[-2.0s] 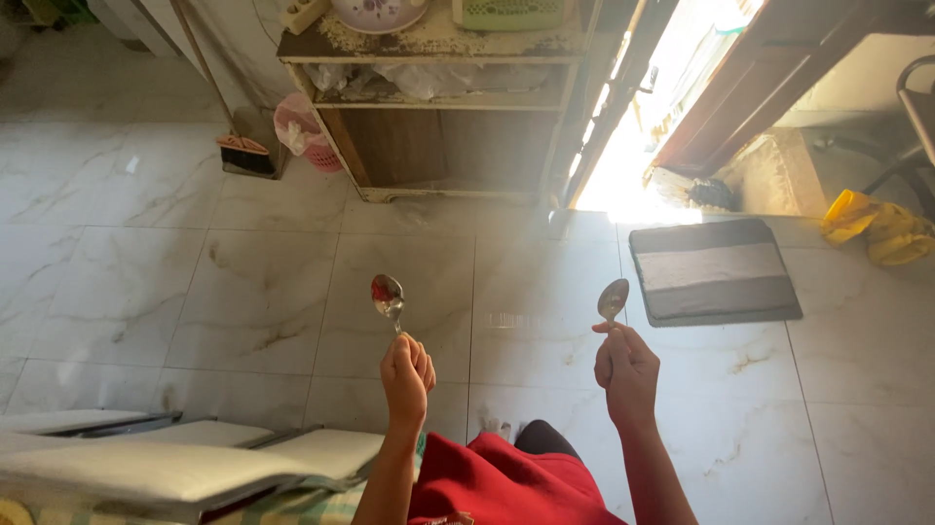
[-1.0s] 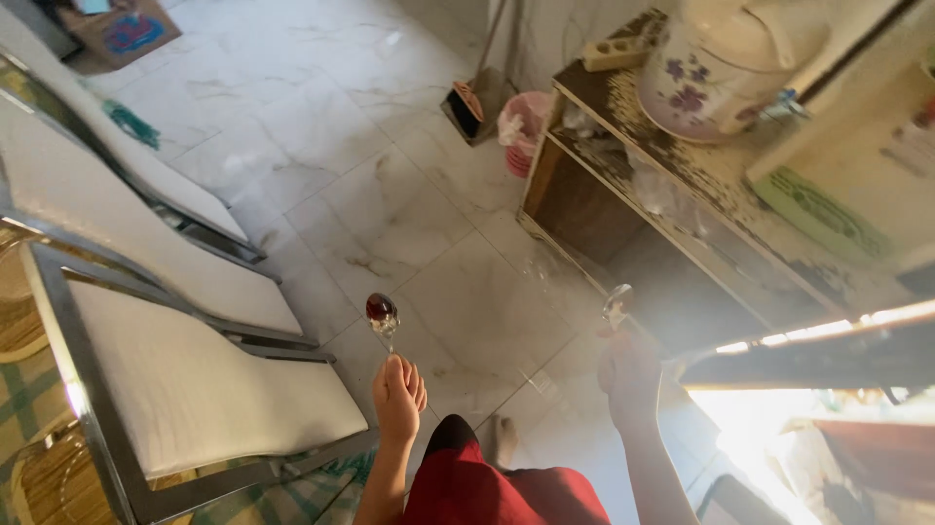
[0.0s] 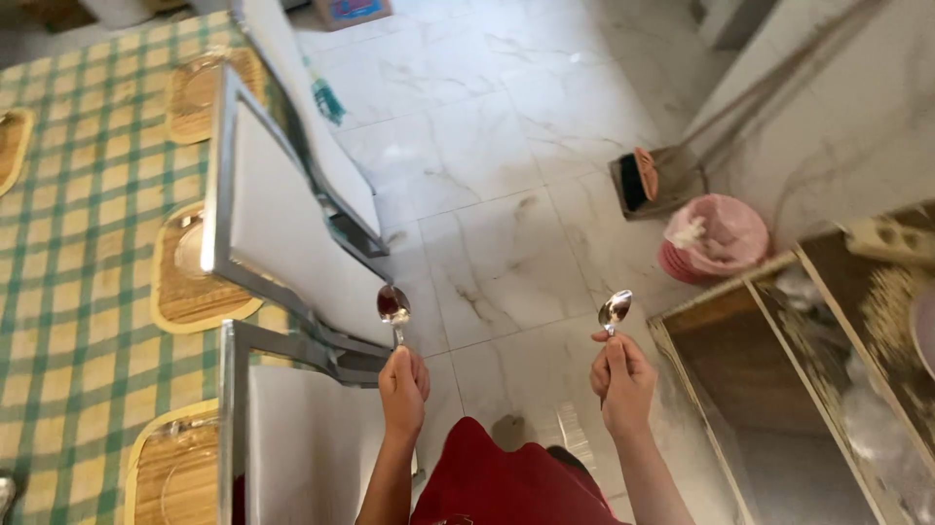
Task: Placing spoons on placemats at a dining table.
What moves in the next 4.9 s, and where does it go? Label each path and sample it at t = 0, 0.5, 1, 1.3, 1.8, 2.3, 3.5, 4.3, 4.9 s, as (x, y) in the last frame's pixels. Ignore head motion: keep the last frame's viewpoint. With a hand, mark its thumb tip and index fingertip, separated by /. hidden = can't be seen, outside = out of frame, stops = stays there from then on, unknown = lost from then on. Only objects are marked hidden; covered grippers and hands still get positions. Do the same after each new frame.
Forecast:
metal spoon: (399, 335) (391, 269) (428, 197) (427, 158) (366, 95) (257, 26) outside outside (9, 204)
metal spoon: (611, 334) (576, 217) (572, 124) (556, 93) (476, 34) outside outside outside (8, 41)
left hand: (400, 350)/(409, 380) (394, 287)/(409, 310) (432, 217)/(451, 235) (432, 180)/(452, 197) (374, 120)/(395, 134) (268, 49)/(293, 70) outside (12, 195)/(9, 200) (34, 216)/(38, 220)
right hand: (615, 341)/(595, 341) (582, 220)/(565, 228) (578, 124)/(564, 137) (562, 92)/(548, 105) (479, 32)/(469, 44) outside/(345, 2) outside outside (16, 42)/(10, 38)

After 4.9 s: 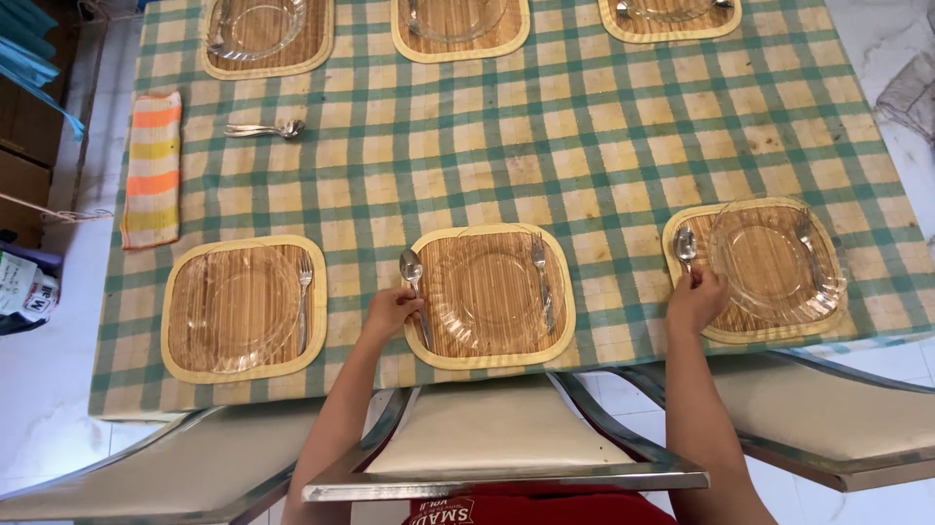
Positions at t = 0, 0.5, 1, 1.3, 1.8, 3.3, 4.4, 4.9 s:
metal spoon: (418, 295) (422, 293) (422, 293) (421, 294) (423, 297) (389, 320) (389, 320) hidden
metal spoon: (690, 267) (690, 267) (684, 267) (688, 270) (685, 271) (636, 323) hidden hidden
left hand: (420, 301)/(420, 301) (427, 301)/(422, 300) (425, 301)/(419, 301) (425, 302)/(418, 301) (427, 306)/(417, 304) (230, 405)/(227, 371) outside outside
right hand: (687, 277)/(692, 271) (687, 273)/(691, 269) (685, 275)/(687, 270) (686, 278)/(688, 273) (684, 280)/(685, 273) (575, 336)/(579, 297) outside outside

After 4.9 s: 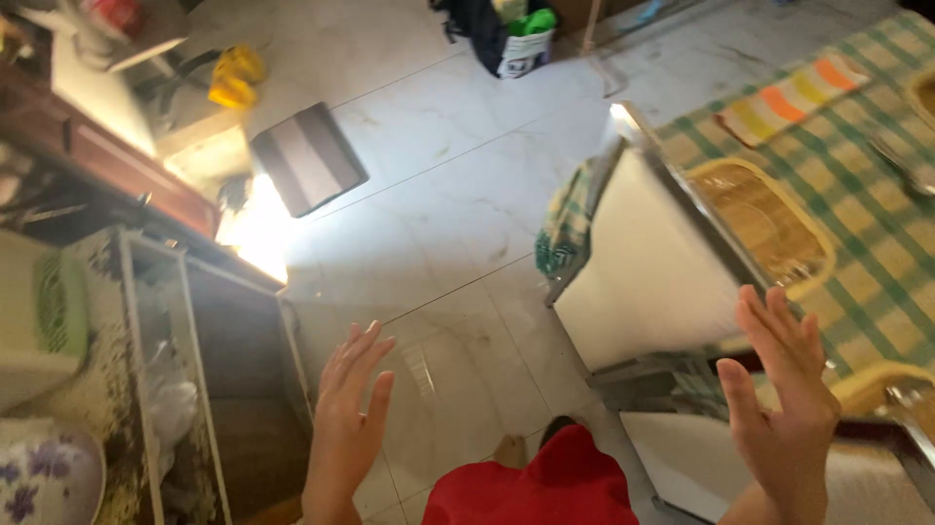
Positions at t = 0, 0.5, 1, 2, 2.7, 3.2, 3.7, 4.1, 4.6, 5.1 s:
left hand: (391, 370)/(388, 341) (364, 272)/(359, 248) (361, 131)/(357, 112) (358, 1)/outside outside outside outside outside outside outside
right hand: (722, 352)/(744, 307) (555, 204)/(554, 160) (477, 93)/(477, 61) (449, 19)/outside outside outside outside outside outside outside

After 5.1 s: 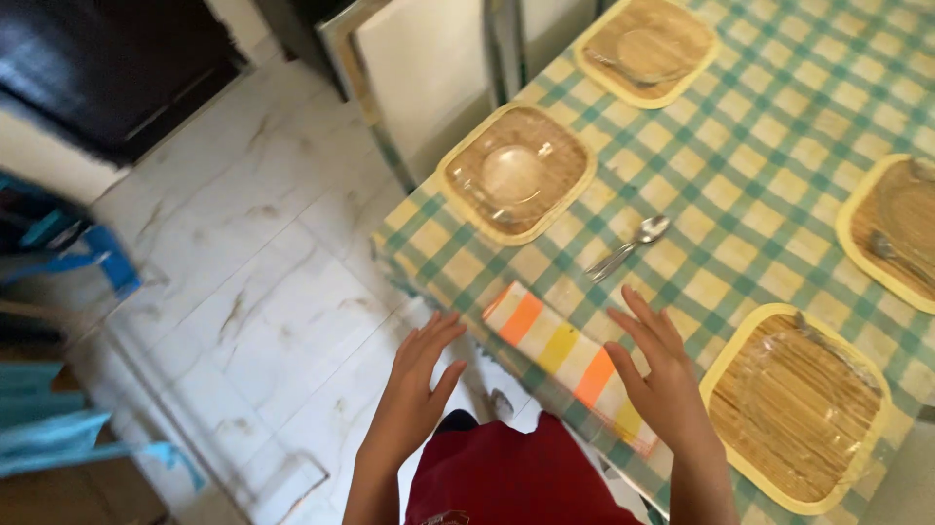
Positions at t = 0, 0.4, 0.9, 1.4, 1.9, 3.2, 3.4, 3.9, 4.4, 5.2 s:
metal spoon: (628, 248) (628, 248) (628, 248) (628, 248) (619, 222) (542, 231) (516, 227) (484, 210) (461, 227) (362, 257)
metal spoon: hidden hidden (618, 236) (618, 236) (618, 236) (618, 236) (630, 237) (625, 238) (647, 267) (661, 283)
left hand: (462, 365)/(462, 327) (473, 291)/(481, 262) (513, 224)/(524, 210) (566, 233)/(571, 226) (605, 221)/(601, 216) (534, 233)/(534, 236) (511, 231)/(510, 235) (477, 217)/(477, 221) (451, 233)/(463, 242) (357, 266)/(369, 274)
right hand: (608, 346)/(612, 311) (609, 320)/(622, 292) (605, 272)/(617, 256) (624, 246)/(631, 241) (639, 253)/(647, 247) (629, 238)/(640, 243) (621, 237)/(635, 246) (613, 237)/(619, 251) (639, 269)/(639, 272) (650, 291)/(631, 297)

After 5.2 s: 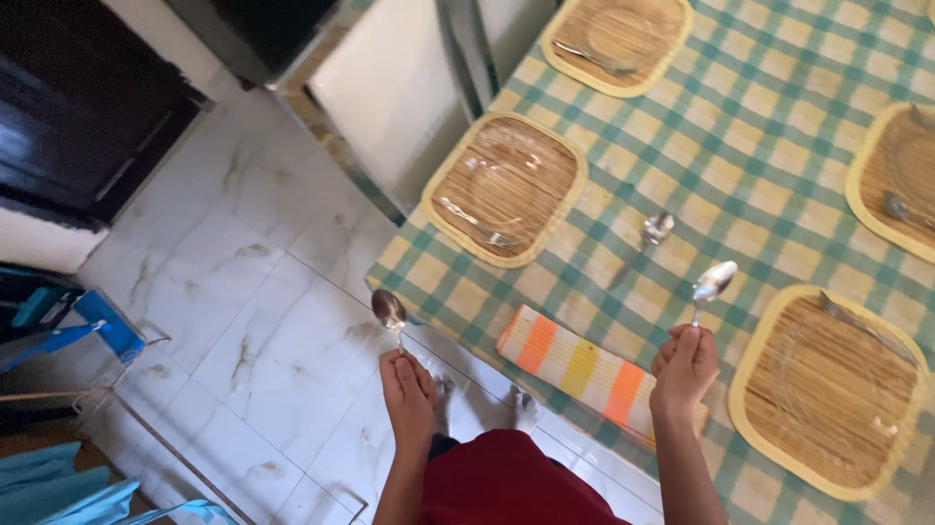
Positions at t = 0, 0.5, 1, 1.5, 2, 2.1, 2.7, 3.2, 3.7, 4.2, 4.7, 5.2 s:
metal spoon: (399, 341) (470, 322) (710, 468) outside outside outside outside outside outside outside outside outside
metal spoon: (698, 314) (761, 416) outside outside outside outside outside outside outside outside outside outside
left hand: (402, 357)/(415, 362) (464, 339)/(478, 350) (681, 465)/(658, 483) outside outside outside outside outside outside outside outside outside
right hand: (693, 328)/(675, 336) (746, 425)/(723, 433) outside outside outside outside outside outside outside outside outside outside

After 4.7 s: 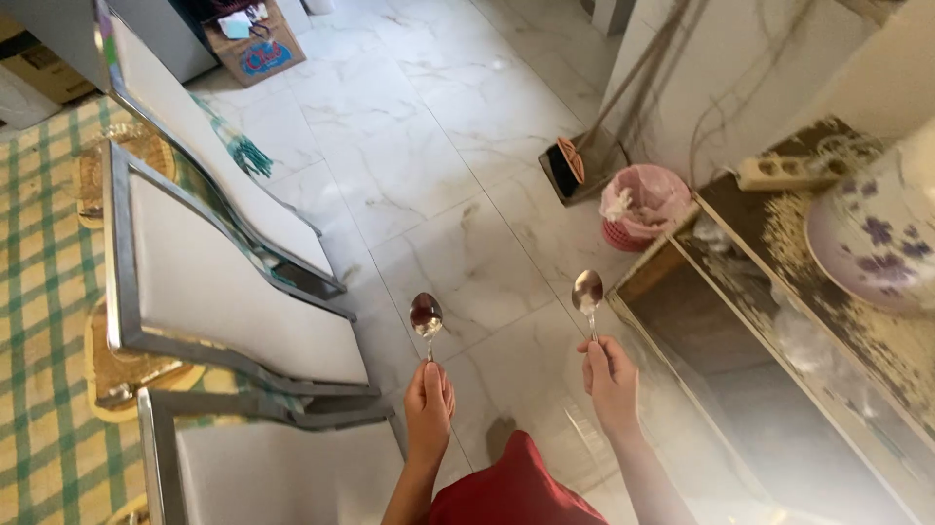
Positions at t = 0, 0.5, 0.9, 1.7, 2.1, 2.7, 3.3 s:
metal spoon: (428, 349) (413, 264) (431, 192) (430, 122) (403, 76) (384, 33) outside
metal spoon: (592, 324) (573, 229) (560, 148) (522, 61) (489, 27) outside outside
left hand: (432, 367)/(445, 388) (416, 277)/(428, 299) (435, 203)/(446, 223) (435, 129)/(446, 142) (408, 82)/(418, 95) (387, 37)/(397, 50) outside
right hand: (593, 346)/(581, 351) (573, 246)/(563, 253) (565, 163)/(557, 172) (528, 68)/(525, 80) (494, 32)/(494, 45) outside/(467, 4) outside

